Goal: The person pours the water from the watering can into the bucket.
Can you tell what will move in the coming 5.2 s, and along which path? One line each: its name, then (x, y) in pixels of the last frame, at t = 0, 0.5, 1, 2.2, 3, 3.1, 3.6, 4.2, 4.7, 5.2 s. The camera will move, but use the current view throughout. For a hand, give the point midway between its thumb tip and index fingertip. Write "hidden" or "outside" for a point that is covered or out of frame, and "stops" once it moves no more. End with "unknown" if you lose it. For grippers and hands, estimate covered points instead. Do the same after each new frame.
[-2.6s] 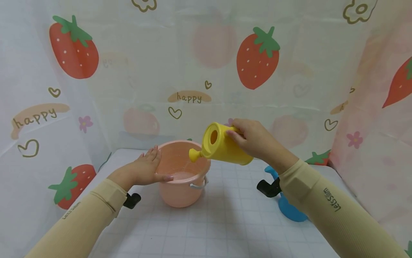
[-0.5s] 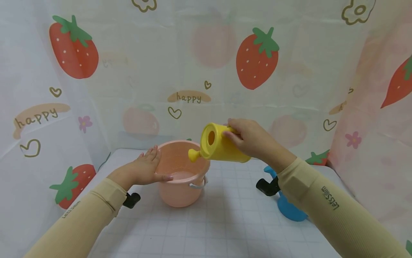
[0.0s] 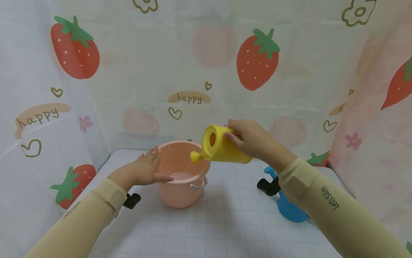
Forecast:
yellow watering can: (226, 145) (226, 144) (225, 143) (224, 137) (223, 137) (222, 137) (221, 138) (219, 137) (216, 137) (213, 137)
right hand: (222, 137) (221, 137) (220, 137) (220, 130) (218, 132) (218, 131) (217, 133) (215, 133) (212, 136) (211, 135)

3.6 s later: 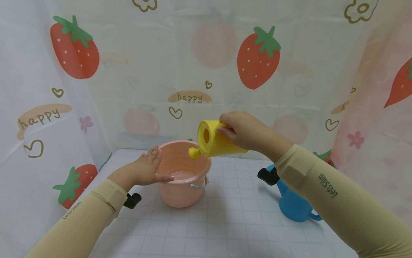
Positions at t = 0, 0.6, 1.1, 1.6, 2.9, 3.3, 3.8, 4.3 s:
yellow watering can: (221, 138) (219, 137) (216, 137) (213, 137) (210, 134) stops
right hand: (217, 133) (215, 133) (212, 136) (211, 135) (208, 141) stops

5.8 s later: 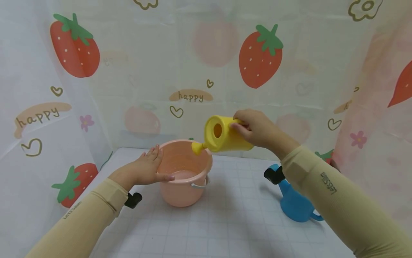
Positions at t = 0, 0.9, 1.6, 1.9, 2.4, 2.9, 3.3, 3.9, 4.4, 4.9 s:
yellow watering can: (229, 134) (234, 143) (235, 152) (233, 156) (233, 158) (244, 160) (253, 165) (261, 176) (257, 187) (254, 192)
right hand: (228, 129) (239, 131) (247, 141) (248, 147) (248, 149) (258, 151) (268, 157) (276, 168) (272, 179) (267, 184)

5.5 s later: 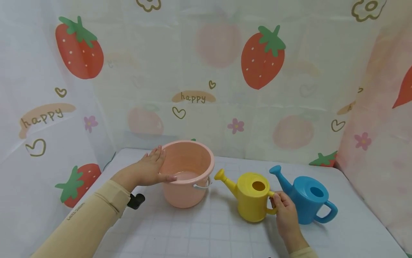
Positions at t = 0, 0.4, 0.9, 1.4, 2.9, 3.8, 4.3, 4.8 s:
right hand: (265, 189) (266, 189) (269, 191) (270, 193) (279, 182) (303, 178) (324, 181) (333, 187)

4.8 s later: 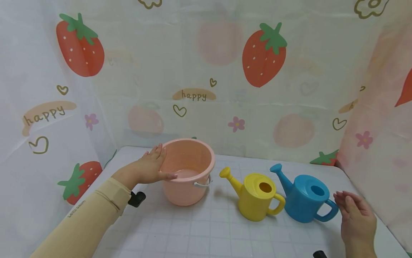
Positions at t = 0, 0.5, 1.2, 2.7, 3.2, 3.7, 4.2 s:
blue watering can: (306, 199) (306, 199) (306, 198) (305, 199) (305, 199) (311, 193) (317, 183)
right hand: (333, 186) (329, 193) (320, 198) (313, 199) (315, 200) (322, 195) (328, 186)

